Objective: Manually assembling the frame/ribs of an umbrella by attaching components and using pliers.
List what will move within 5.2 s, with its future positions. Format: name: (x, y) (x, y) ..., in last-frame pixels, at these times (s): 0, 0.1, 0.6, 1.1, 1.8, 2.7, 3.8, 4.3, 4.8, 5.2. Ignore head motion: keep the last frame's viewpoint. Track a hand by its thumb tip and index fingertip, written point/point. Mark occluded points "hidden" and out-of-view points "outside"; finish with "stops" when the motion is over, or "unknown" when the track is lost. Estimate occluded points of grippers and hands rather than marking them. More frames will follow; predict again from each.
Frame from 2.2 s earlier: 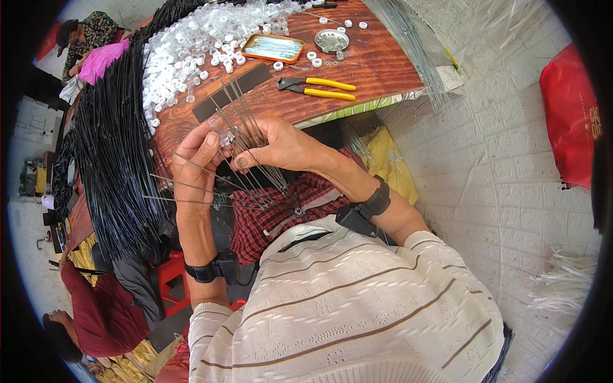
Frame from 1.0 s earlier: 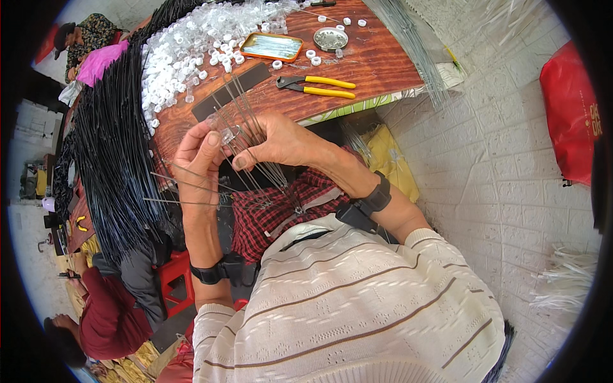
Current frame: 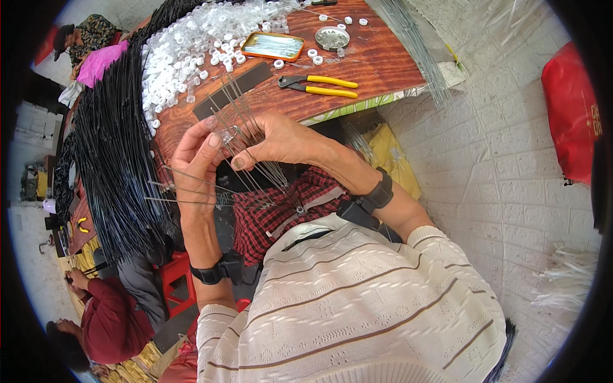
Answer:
left hand: (214, 137)/(214, 120) (215, 136)/(213, 120) (223, 151)/(213, 119) (219, 147)/(210, 118) (206, 132)/(210, 119) (204, 133)/(208, 123) (209, 131)/(213, 116) (210, 130)/(213, 116) (219, 146)/(216, 117) (229, 146)/(213, 117)

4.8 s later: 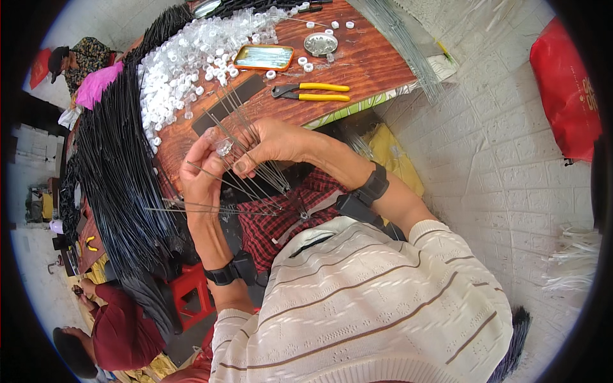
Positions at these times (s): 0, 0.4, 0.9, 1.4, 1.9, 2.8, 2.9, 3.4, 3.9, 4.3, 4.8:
umbrella rib frame with clear plastic hub: (239, 162) (238, 161) (237, 163) (234, 168) (233, 174) (232, 160) (239, 147) (235, 160) (235, 164) stops
left hand: (219, 158)/(214, 130) (228, 157)/(211, 130) (222, 159)/(206, 133) (215, 164)/(204, 136) (211, 172)/(206, 149) (204, 146)/(213, 123) (195, 154)/(209, 119) (222, 155)/(207, 137) (215, 165)/(206, 142) (219, 161)/(207, 139) (222, 160)/(209, 140)
right hand: (239, 172)/(234, 167) (240, 170)/(235, 164) (238, 174)/(233, 166) (230, 166)/(229, 164) (229, 169)/(226, 168) (231, 161)/(231, 158) (237, 149)/(238, 147) (234, 172)/(242, 156) (238, 155)/(229, 136) (237, 163)/(228, 136) (243, 155)/(238, 138)

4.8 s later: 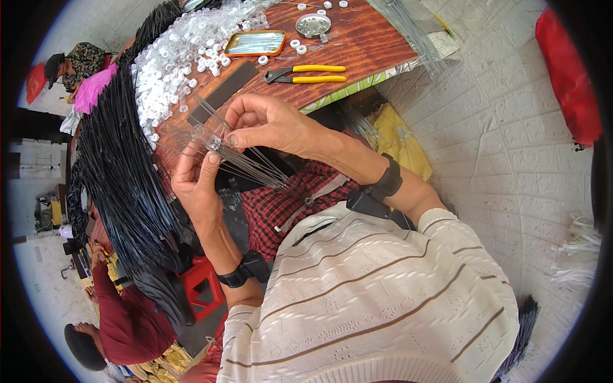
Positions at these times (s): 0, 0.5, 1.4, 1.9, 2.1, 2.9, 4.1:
right hand: (233, 146)/(228, 129) (236, 147)/(233, 144) (231, 148)/(232, 143) (227, 150)/(231, 143) (228, 152)/(232, 142) (231, 146)/(235, 145) (239, 151)/(241, 146)

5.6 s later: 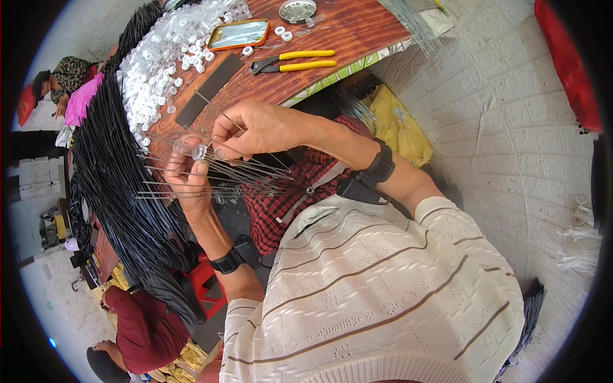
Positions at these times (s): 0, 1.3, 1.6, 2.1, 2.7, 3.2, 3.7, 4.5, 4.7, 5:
right hand: (220, 156)/(221, 154) (217, 164)/(217, 159) (214, 163)/(215, 157) (222, 158)/(225, 148) (222, 152)/(221, 147) (219, 156)/(226, 153) (217, 146)/(228, 160) (227, 168)/(228, 161) (227, 163)/(230, 155) (229, 158)/(231, 151)

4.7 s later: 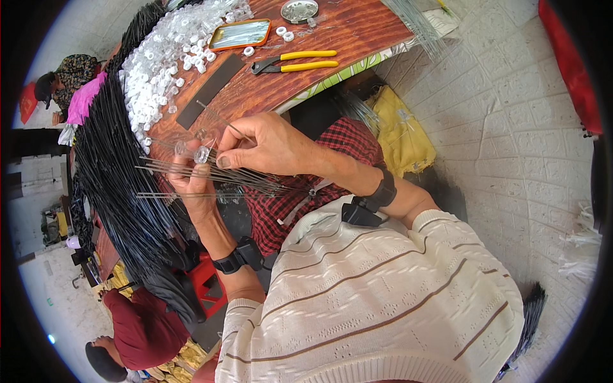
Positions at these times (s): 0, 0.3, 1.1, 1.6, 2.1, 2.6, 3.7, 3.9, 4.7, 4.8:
umbrella rib frame with clear plastic hub: (220, 171) (222, 167) (223, 162) (223, 164) (222, 160) (218, 166) (224, 146) (222, 149) (233, 154) (233, 154)
left hand: (204, 162)/(194, 142) (205, 157)/(195, 136) (207, 147)/(195, 130) (202, 154)/(193, 134) (204, 153)/(197, 126) (202, 162)/(191, 138) (180, 152)/(193, 117) (211, 144)/(196, 121) (229, 146)/(217, 123) (228, 146)/(213, 123)
right hand: (224, 164)/(228, 156) (227, 159)/(229, 152) (228, 152)/(231, 145) (227, 152)/(229, 148) (227, 150)/(234, 148) (230, 160)/(240, 155) (231, 145)/(244, 155) (227, 155)/(246, 147) (233, 146)/(237, 150) (232, 146)/(241, 147)

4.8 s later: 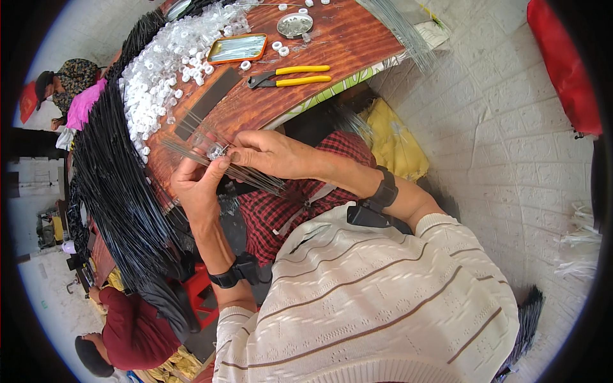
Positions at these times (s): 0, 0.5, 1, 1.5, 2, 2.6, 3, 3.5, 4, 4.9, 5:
umbrella rib frame with clear plastic hub: (230, 165) (234, 153) (228, 150) (230, 150) (232, 151) (234, 154) (233, 153) (235, 153) (234, 154) (233, 149) (235, 147)
left hand: (225, 157)/(211, 135) (230, 138)/(236, 116) (225, 138)/(234, 131) (229, 135)/(232, 127) (233, 131)/(231, 117) (231, 139)/(235, 122) (228, 141)/(230, 116) (233, 139)/(237, 120) (223, 149)/(226, 109) (234, 142)/(231, 107) (237, 139)/(229, 103)
right hand: (229, 157)/(238, 159) (237, 144)/(232, 163) (254, 136)/(255, 123) (244, 146)/(238, 126) (243, 136)/(247, 129) (244, 136)/(246, 146) (247, 140)/(248, 139) (248, 137)/(251, 133) (238, 134)/(235, 120) (293, 84)/(294, 70) (296, 90)/(297, 76)

